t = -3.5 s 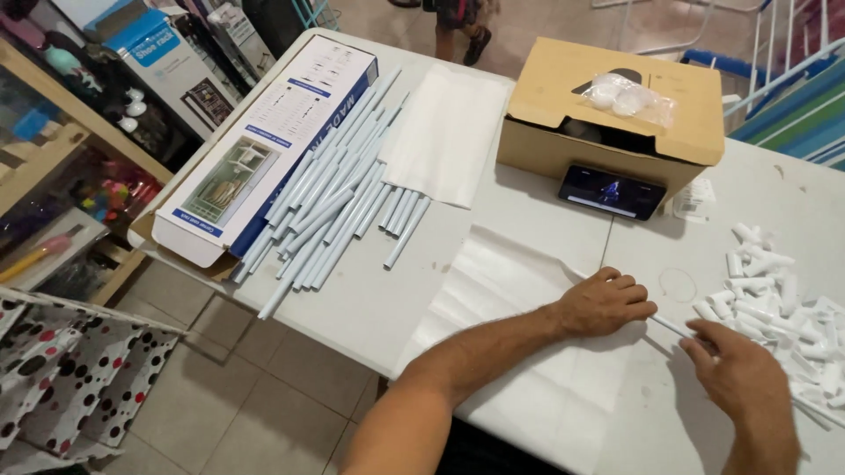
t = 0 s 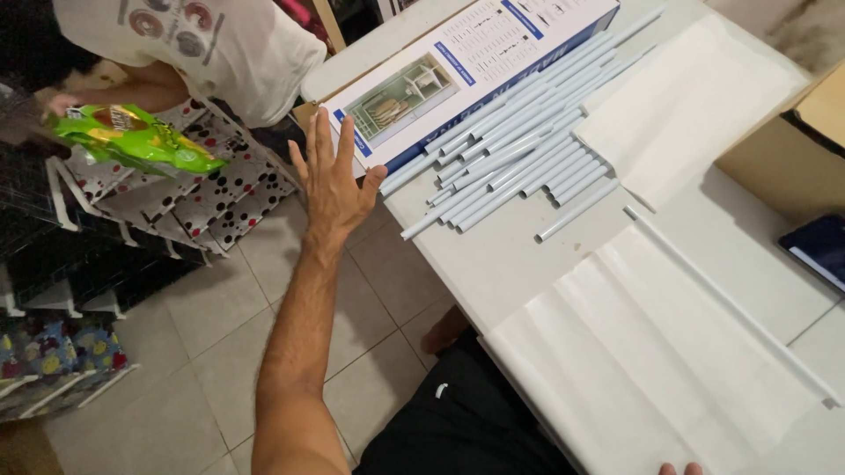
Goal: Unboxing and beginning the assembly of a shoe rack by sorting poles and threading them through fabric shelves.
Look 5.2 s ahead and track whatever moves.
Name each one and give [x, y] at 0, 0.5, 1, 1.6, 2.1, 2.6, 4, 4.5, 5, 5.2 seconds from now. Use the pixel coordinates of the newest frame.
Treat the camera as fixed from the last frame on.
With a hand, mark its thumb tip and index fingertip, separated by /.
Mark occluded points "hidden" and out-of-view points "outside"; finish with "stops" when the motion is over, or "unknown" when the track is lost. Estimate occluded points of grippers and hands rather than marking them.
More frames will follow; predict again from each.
white fabric shelf with poles: [647, 354] [647, 354] [647, 354] [647, 354] [647, 354] [641, 387] [661, 390] [618, 354] [609, 342] [609, 342]
thin white pole: [730, 306] [730, 306] [730, 306] [730, 306] [730, 306] [733, 311] [604, 301] [565, 254] [581, 256] [581, 256]
left hand: [391, 169]/[350, 117] [463, 240]/[452, 189] [594, 308]/[610, 273] [584, 297]/[595, 267] [659, 315]/[682, 300] [701, 295]/[703, 294] [548, 323]/[557, 317] [511, 286]/[532, 267] outside/[652, 458] [660, 474]/[689, 453]

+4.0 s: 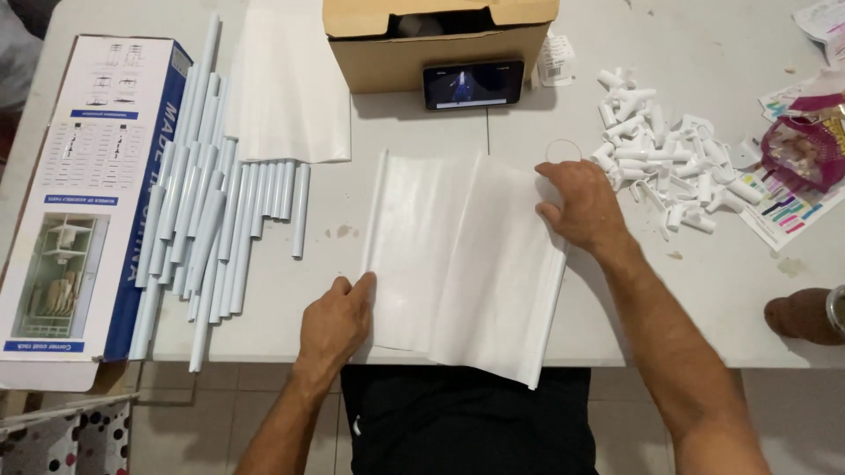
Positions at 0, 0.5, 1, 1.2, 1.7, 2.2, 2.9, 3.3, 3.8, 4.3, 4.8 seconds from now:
white fabric shelf with poles: [462, 261] [418, 269] [409, 266] [409, 266] [409, 267] [414, 257] [409, 257] [407, 257] [406, 258] [411, 257] [420, 258]
thin white pole: [371, 248] [313, 245] [338, 225] stops
white plastic connector: hidden hidden [610, 175] [587, 168] [576, 188] [586, 189] [570, 162] [562, 170] [562, 170] [562, 171] [573, 171]
left hand: [364, 298]/[369, 286] [313, 304]/[309, 276] [493, 346]/[499, 306] [513, 310]/[513, 277] [546, 213]/[538, 193] [565, 210]/[558, 209] [560, 207]/[559, 216] [560, 209]/[558, 220] [557, 210]/[551, 225] [560, 206]/[545, 222] [518, 208]/[513, 172]
right hand: [542, 208]/[539, 174] [532, 259]/[538, 233] [603, 177]/[611, 173] [591, 174]/[600, 168] [568, 179]/[574, 185] [599, 171]/[599, 181] [583, 149]/[562, 160] [578, 159]/[556, 151] [563, 167]/[552, 161] [558, 174]/[552, 163] [571, 180]/[563, 167]

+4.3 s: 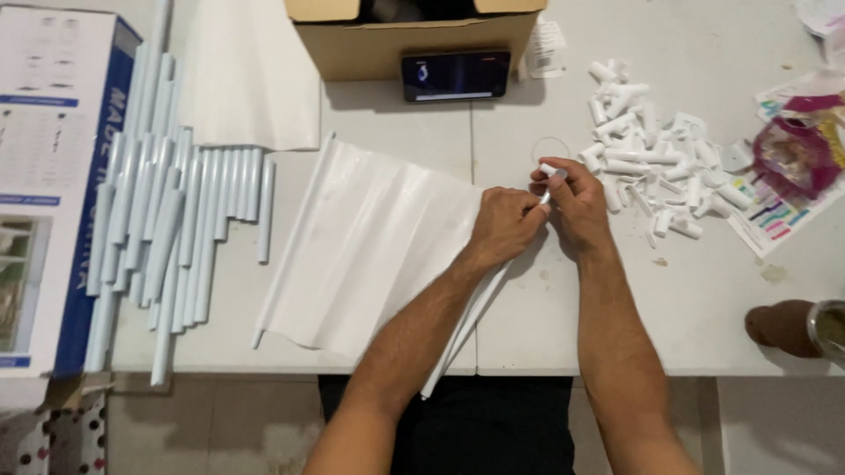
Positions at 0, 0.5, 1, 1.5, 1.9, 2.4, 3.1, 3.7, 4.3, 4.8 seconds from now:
white fabric shelf with poles: [389, 261] [400, 259] [406, 264] [396, 265] [399, 271] [397, 270] [392, 259] [393, 255] [431, 256] [435, 256]
white plastic connector: [552, 172] [564, 169] [560, 175] [555, 178] [553, 183] hidden hidden [550, 185] [532, 122] [537, 132]
left hand: [548, 209]/[533, 225] [504, 214]/[499, 175] [349, 250]/[330, 212] [562, 223]/[544, 221] [562, 218]/[552, 236] [562, 218]/[546, 239] [555, 219]/[537, 233] [553, 216]/[535, 233] [546, 156]/[535, 139] [474, 258]/[463, 218]
right hand: [547, 175]/[542, 161] [561, 179]/[553, 164] [559, 177]/[548, 161] [554, 188]/[548, 171] [560, 177]/[541, 174] [555, 186]/[539, 184] [544, 186]/[530, 185] [545, 183]/[534, 175] [545, 193]/[563, 192] [546, 197]/[557, 191]

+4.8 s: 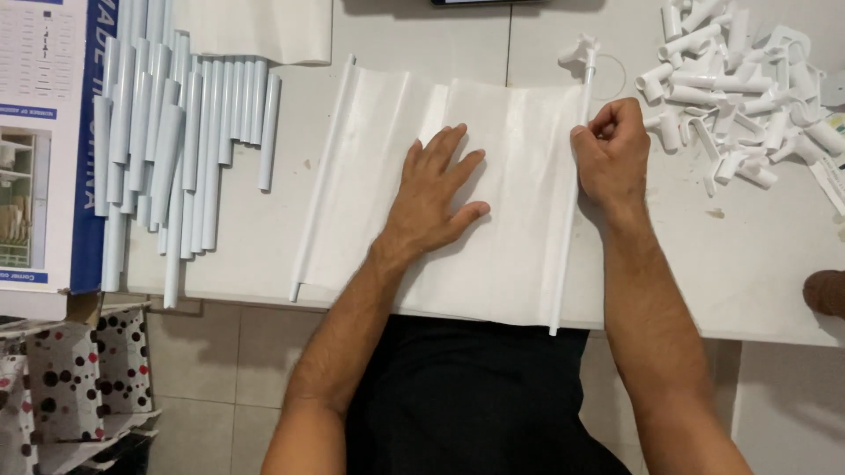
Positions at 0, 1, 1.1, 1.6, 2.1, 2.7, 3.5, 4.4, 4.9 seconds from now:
white fabric shelf with poles: [446, 198] [434, 206] [434, 206] [434, 206] [447, 200] [434, 209] [430, 205] [431, 208] [433, 214]
thin white pole: [322, 175] [322, 175] [322, 175] [322, 175] [318, 195] [277, 191] [254, 177] [254, 182] [260, 185]
white plastic connector: [581, 51] [573, 75] stops
white plastic connector: hidden hidden [766, 118] [746, 89] [528, 151] [404, 91] [335, 26] [330, 47] [334, 44]
left hand: [490, 203]/[482, 156] [499, 227]/[490, 163] [498, 227]/[490, 161] [499, 231]/[488, 161] [342, 100]/[325, 84] [320, 95]/[326, 89] [323, 73]/[337, 100] [332, 75]/[338, 104] [332, 74]/[332, 104]
right hand: [582, 135]/[596, 128] [731, 110]/[734, 104] [756, 112]/[760, 102] [740, 110]/[751, 75] [519, 171]/[507, 143] [397, 103]/[393, 76] [305, 8]/[321, 30] [325, 42]/[329, 50] [326, 48]/[328, 55]

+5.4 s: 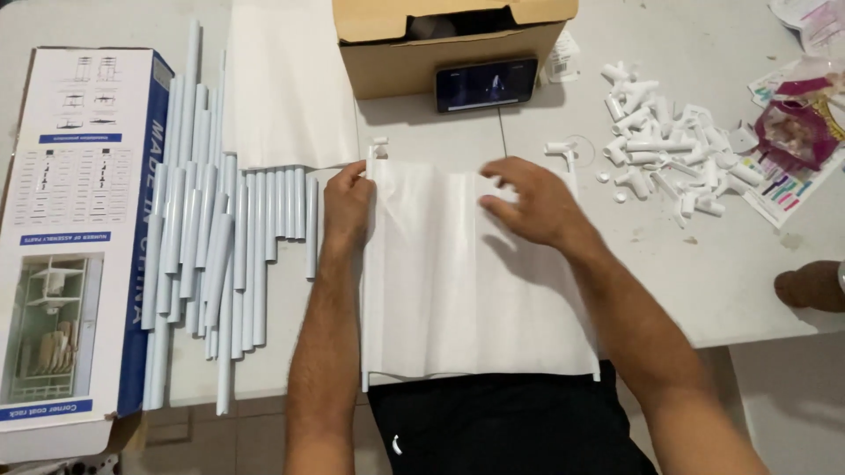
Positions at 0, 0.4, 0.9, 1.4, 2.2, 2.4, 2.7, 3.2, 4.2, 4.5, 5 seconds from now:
white fabric shelf with poles: [475, 270] [477, 266] [481, 263] [490, 263] [493, 264] [491, 260] [489, 259] [490, 269] [459, 299] [470, 287] [470, 285]
thin white pole: [368, 269] [365, 265] [367, 261] [369, 261] [370, 263] [369, 262] [368, 258] [362, 265] [402, 210] [440, 216] [451, 215]
white plastic connector: [562, 150] [565, 145] [571, 140] [593, 133] [595, 137] [596, 129] [599, 131] [594, 144] [605, 259] [616, 306] [580, 270]
white plastic connector: [379, 145] [370, 141] [371, 140] [377, 139] [377, 141] [376, 140] [379, 138] [376, 143] [534, 178] [559, 204] [559, 201]
left hand: [370, 186]/[375, 169] [365, 182]/[358, 163] [362, 183]/[356, 164] [368, 183]/[360, 165] [369, 183]/[361, 163] [366, 182]/[359, 162] [370, 183]/[363, 163] [365, 184]/[358, 163] [491, 188]/[510, 173] [512, 204]/[535, 192] [452, 237]/[470, 212]
right hand: [484, 198]/[486, 172] [579, 220]/[590, 223] [584, 221]/[591, 224] [597, 219]/[612, 214] [596, 213]/[617, 214] [603, 218]/[619, 214] [595, 219]/[621, 213] [593, 225]/[617, 217] [544, 333]/[529, 316] [528, 339]/[532, 343] [523, 332]/[527, 319]

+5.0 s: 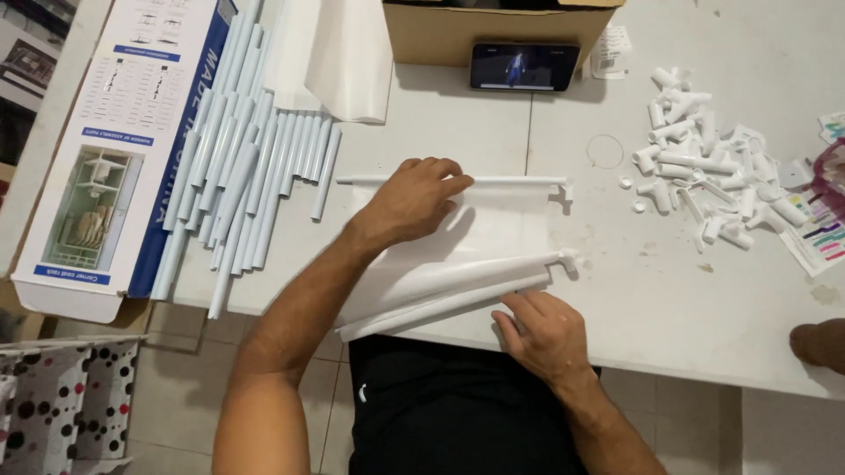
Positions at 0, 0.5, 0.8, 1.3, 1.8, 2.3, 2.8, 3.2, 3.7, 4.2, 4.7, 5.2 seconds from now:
pair of long pale blue poles: hidden hidden hidden hidden hidden hidden [212, 217] [210, 221] [184, 246] [538, 245] [702, 222] [693, 230]
left hand: [448, 204]/[471, 183] [314, 223]/[314, 211] [242, 232]/[235, 218] [270, 243]/[235, 211] [283, 219]/[260, 190] [223, 241]/[209, 238] [221, 243]/[209, 236] [212, 246]/[206, 255] [132, 340]/[146, 355] [402, 354]/[411, 371] [491, 336]/[488, 322] [441, 309]/[454, 300]
right hand: [497, 310]/[503, 298] [541, 300]/[547, 308] [539, 299]/[545, 306] [528, 300]/[532, 308] [539, 300]/[544, 305] [529, 299]/[534, 303] [526, 305]/[531, 314] [529, 305]/[534, 314] [528, 306]/[533, 314] [520, 338]/[506, 290] [644, 286]/[622, 276] [639, 284]/[634, 287]

